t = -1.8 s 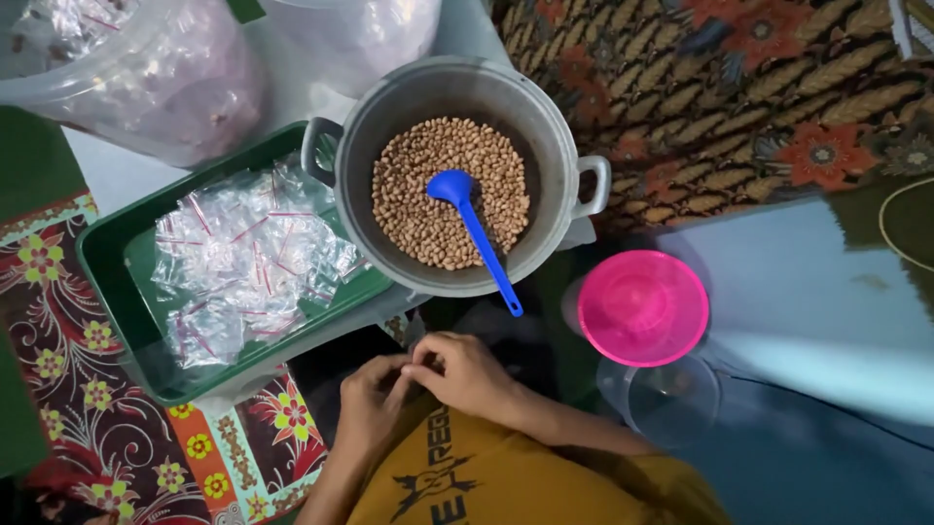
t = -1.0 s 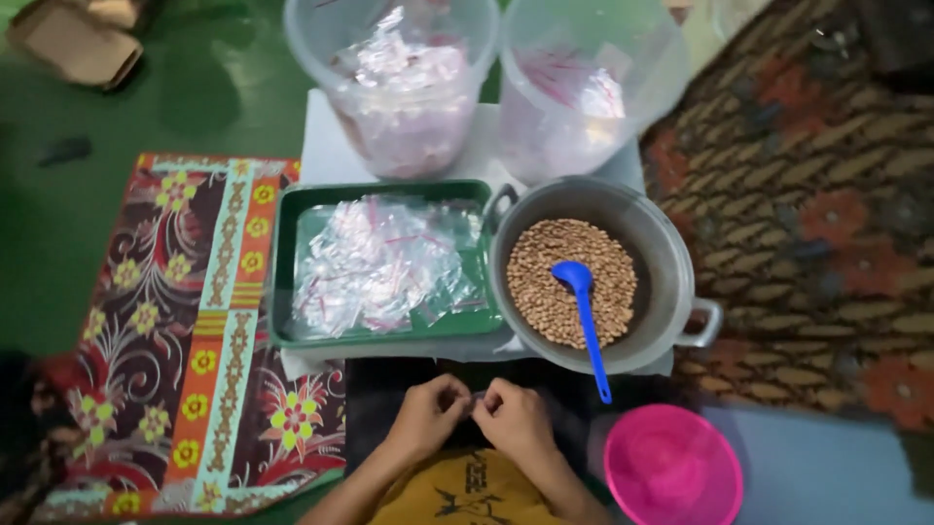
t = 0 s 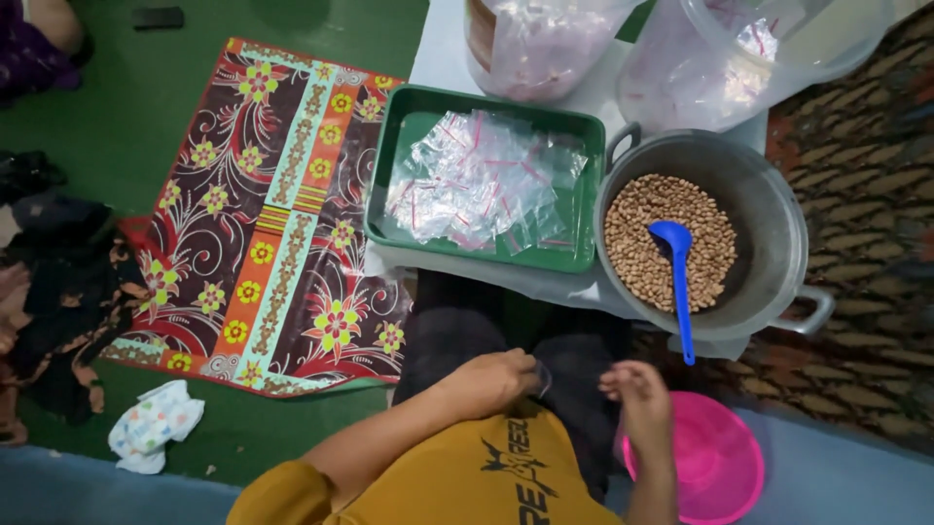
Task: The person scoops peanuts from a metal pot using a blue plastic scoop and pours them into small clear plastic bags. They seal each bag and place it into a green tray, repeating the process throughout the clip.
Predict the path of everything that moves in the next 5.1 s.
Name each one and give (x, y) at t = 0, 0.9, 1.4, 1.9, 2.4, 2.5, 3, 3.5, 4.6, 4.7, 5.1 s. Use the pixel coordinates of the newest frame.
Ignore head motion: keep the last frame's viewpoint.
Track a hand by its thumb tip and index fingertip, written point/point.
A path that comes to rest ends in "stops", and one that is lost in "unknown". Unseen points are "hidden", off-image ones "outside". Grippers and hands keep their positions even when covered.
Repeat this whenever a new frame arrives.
blue plastic scoop: (680, 273) (694, 252) (730, 232) (707, 249) (720, 266) (717, 269) (681, 276) (703, 273) (714, 271) (711, 271) (738, 290)
small clear zip bag: (540, 378) (537, 378) (536, 390) (543, 370) (606, 245) (617, 244) (616, 243) (615, 238) (657, 230) (659, 233) (657, 242)
left hand: (529, 395)/(543, 386) (528, 395)/(522, 389) (520, 415)/(522, 408) (520, 380)/(531, 378) (599, 263)/(602, 251) (608, 257)/(609, 248) (607, 255)/(610, 247) (608, 242)/(605, 240) (647, 242)/(654, 209) (654, 245)/(657, 213) (648, 248)/(660, 218)
right hand: (621, 371)/(616, 368) (710, 320)/(721, 319) (821, 261)/(819, 246) (730, 280)/(718, 266) (779, 316)/(757, 299) (770, 315)/(751, 297) (727, 319)/(714, 304) (744, 336)/(736, 317) (758, 361)/(757, 339) (756, 362)/(754, 340) (793, 383)/(785, 359)

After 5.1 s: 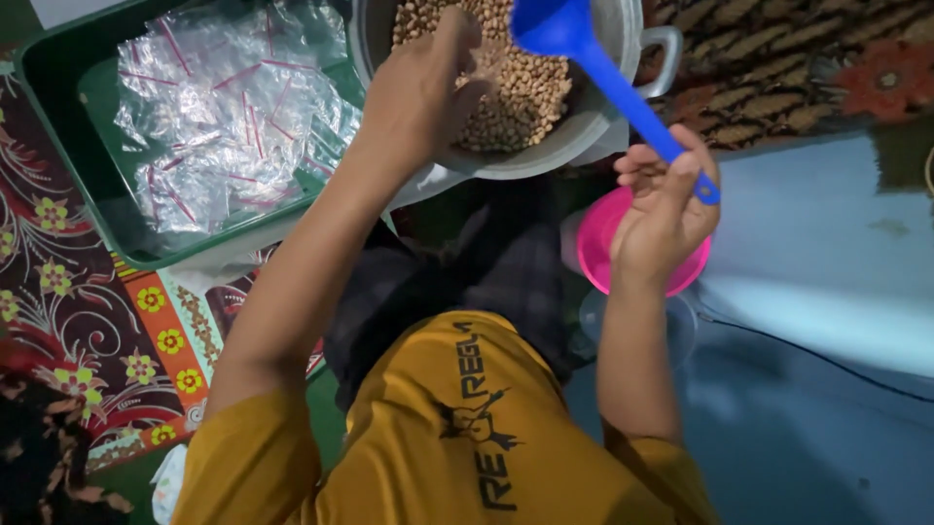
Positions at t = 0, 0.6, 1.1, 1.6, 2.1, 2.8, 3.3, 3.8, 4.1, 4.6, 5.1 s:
blue plastic scoop: (604, 76) (495, 90) stops
small clear zip bag: (486, 73) (452, 81) (483, 296) (456, 285) hidden hidden hidden hidden hidden hidden hidden
small clear zip bag: hidden hidden hidden hidden hidden hidden hidden (223, 136) (207, 165) (407, 289) (409, 266)
left hand: (484, 84)/(468, 44) (464, 29)/(447, 40) (469, 268)/(473, 246) (456, 275)/(452, 274) outside (313, 171)/(308, 156) (291, 160)/(298, 152) (225, 136)/(211, 110) (179, 146)/(188, 132) (411, 302)/(399, 284) (391, 269)/(387, 256)
right hand: (687, 161)/(675, 133) (616, 175)/(644, 152) (480, 265)/(479, 262) (461, 272)/(459, 273) (495, 224)/(493, 220) (494, 223)/(497, 218) (500, 224)/(501, 219) (458, 266)/(457, 262) (437, 285)/(434, 278) (426, 272)/(422, 271) (429, 260)/(444, 256)

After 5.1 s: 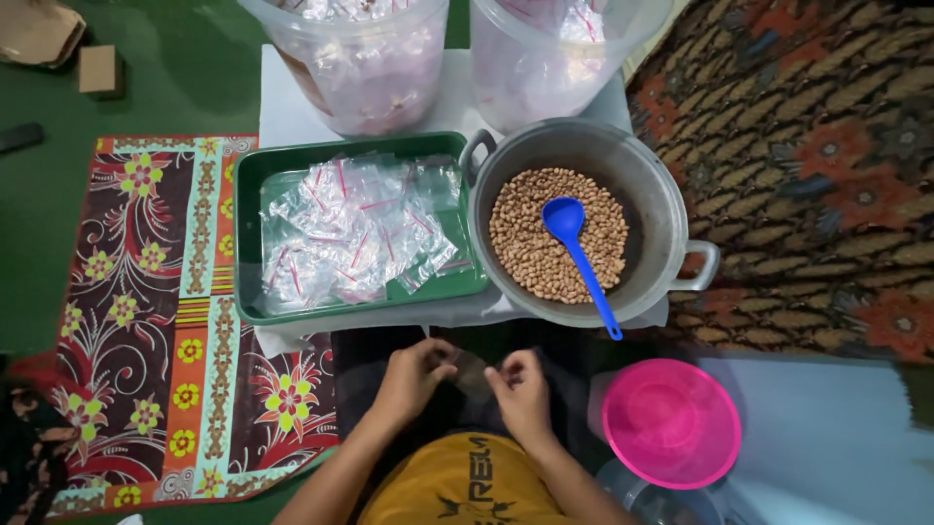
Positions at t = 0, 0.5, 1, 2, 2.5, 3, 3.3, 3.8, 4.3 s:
blue plastic scoop: (578, 255) (578, 255) (578, 255) (597, 247) (603, 220) (595, 227) (609, 212) (614, 203) (603, 204)
small clear zip bag: (470, 370) (466, 367) (472, 369) (491, 372) (493, 341) (511, 271) (528, 236) (513, 220) (508, 210)
left hand: (455, 369)/(455, 357) (467, 379)/(469, 382) (458, 385)/(466, 378) (481, 391)/(479, 388) (473, 346)/(482, 342) (504, 272)/(508, 264) (512, 231)/(515, 226) (500, 227)/(499, 233) (497, 223)/(501, 221)
right hand: (488, 371)/(501, 370) (466, 377)/(474, 380) (479, 380)/(481, 378) (612, 311)/(635, 315) (619, 250)/(615, 227) (638, 266)/(625, 247) (669, 265)/(658, 243) stops

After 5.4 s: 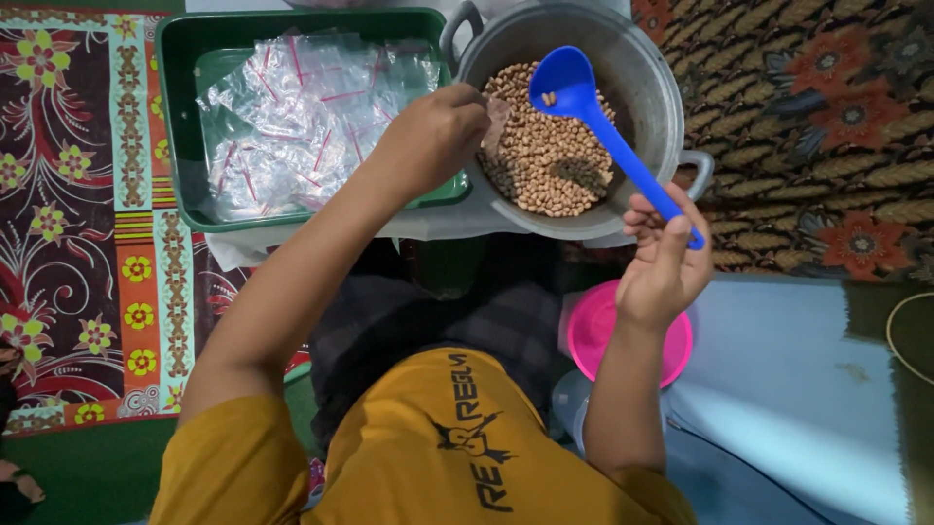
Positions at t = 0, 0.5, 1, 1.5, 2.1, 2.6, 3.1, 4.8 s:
blue plastic scoop: (606, 133) (571, 132) (573, 149) (582, 146) (555, 141) (622, 157) stops
small clear zip bag: (493, 127) (495, 119) (489, 121) (491, 122) (494, 121) (504, 201) (537, 288) hidden
left hand: (481, 125)/(475, 138) (485, 127)/(488, 130) (484, 126)/(478, 129) (482, 133)/(481, 132) (493, 129)/(484, 133) (506, 200)/(509, 194) (530, 290)/(533, 283) (374, 171)/(369, 168)
right hand: (681, 219)/(673, 189) (621, 237)/(622, 203) (620, 208)/(618, 183) (648, 214)/(643, 191) (609, 246)/(608, 210) (542, 268)/(572, 217) (543, 286)/(548, 278) (901, 48)/outside

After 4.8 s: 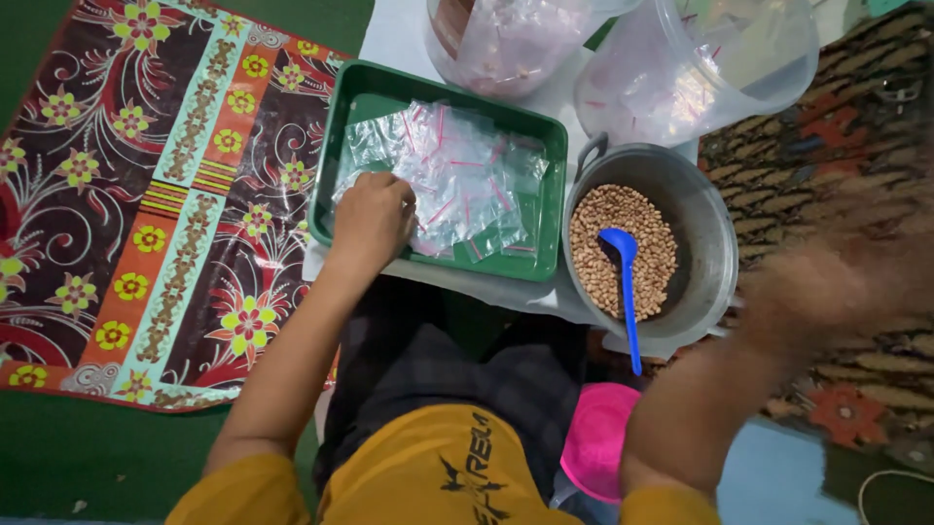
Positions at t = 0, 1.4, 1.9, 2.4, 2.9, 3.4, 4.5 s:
small clear zip bag: hidden (506, 344) (471, 349) (470, 353) (483, 343) (491, 353) (479, 345)
left hand: (409, 212)/(406, 208) (502, 345)/(508, 329) (459, 341)/(459, 347) (454, 344)/(454, 345) (465, 344)/(471, 344) (490, 357)/(488, 358) (469, 369)/(482, 363)
right hand: (886, 251)/outside (501, 338)/(506, 332) (496, 406)/(501, 382) (492, 338)/(487, 335) (488, 361)/(498, 352) (489, 357)/(493, 358) (490, 364)/(487, 370)

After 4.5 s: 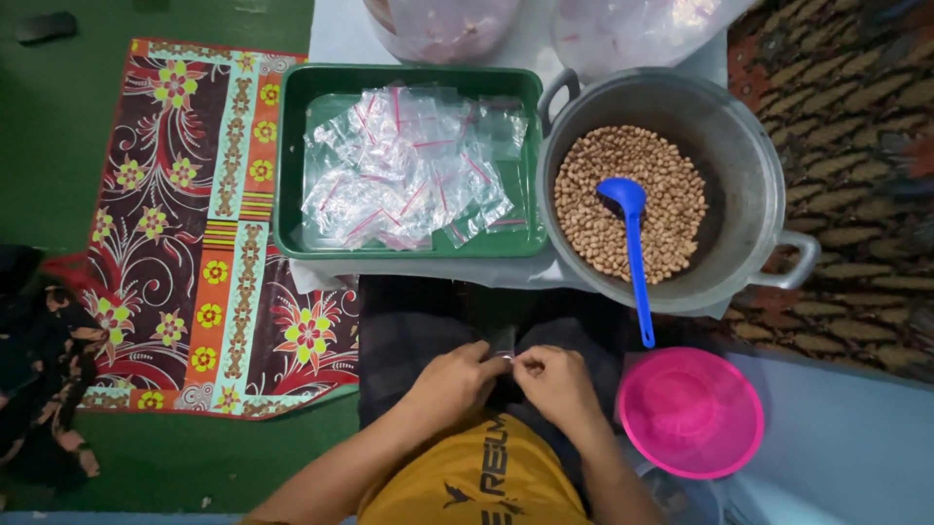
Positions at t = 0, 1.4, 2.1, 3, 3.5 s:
blue plastic scoop: (633, 241) (709, 234) (726, 239) (746, 246) (702, 250)
small clear zip bag: (504, 347) (496, 267) (573, 189) (573, 182) (565, 283)
left hand: (493, 374)/(508, 366) (480, 266)/(488, 262) (563, 202)/(562, 198) (569, 195)/(569, 159) (565, 291)/(557, 279)
right hand: (519, 364)/(518, 370) (695, 249)/(679, 227) (747, 271)/(726, 250) (697, 313)/(690, 278) (590, 335)/(635, 288)

